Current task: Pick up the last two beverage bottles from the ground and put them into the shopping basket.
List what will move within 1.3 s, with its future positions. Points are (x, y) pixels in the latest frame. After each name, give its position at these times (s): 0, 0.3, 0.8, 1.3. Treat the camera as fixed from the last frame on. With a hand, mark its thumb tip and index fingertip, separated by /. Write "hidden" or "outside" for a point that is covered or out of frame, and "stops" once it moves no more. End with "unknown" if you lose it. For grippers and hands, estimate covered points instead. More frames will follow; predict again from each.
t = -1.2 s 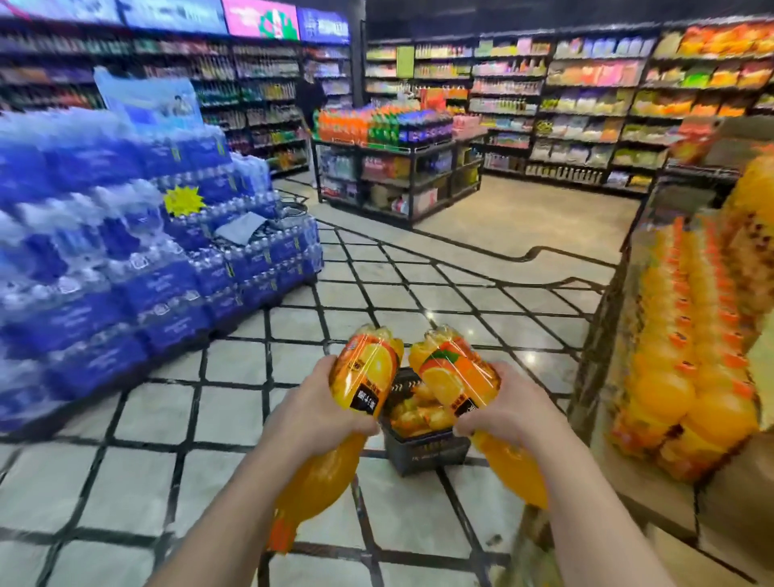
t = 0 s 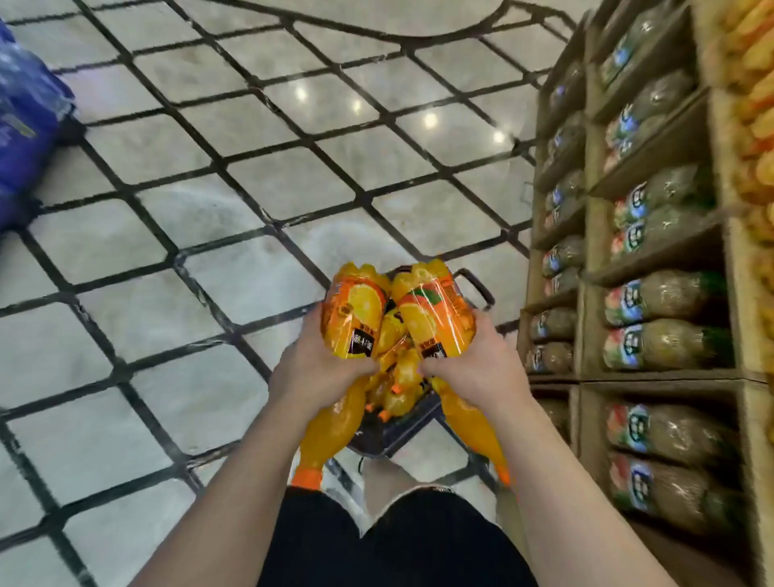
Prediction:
orange juice bottle: (342, 369) (351, 341) stops
orange juice bottle: (450, 363) (417, 355) (388, 375) (385, 371)
left hand: (387, 361)/(329, 300) (381, 339)/(339, 302) (368, 353)/(344, 318) (356, 353)/(348, 312)
right hand: (412, 363)/(464, 314) (390, 344)/(434, 333) (379, 355)/(411, 376) (379, 367)/(398, 380)

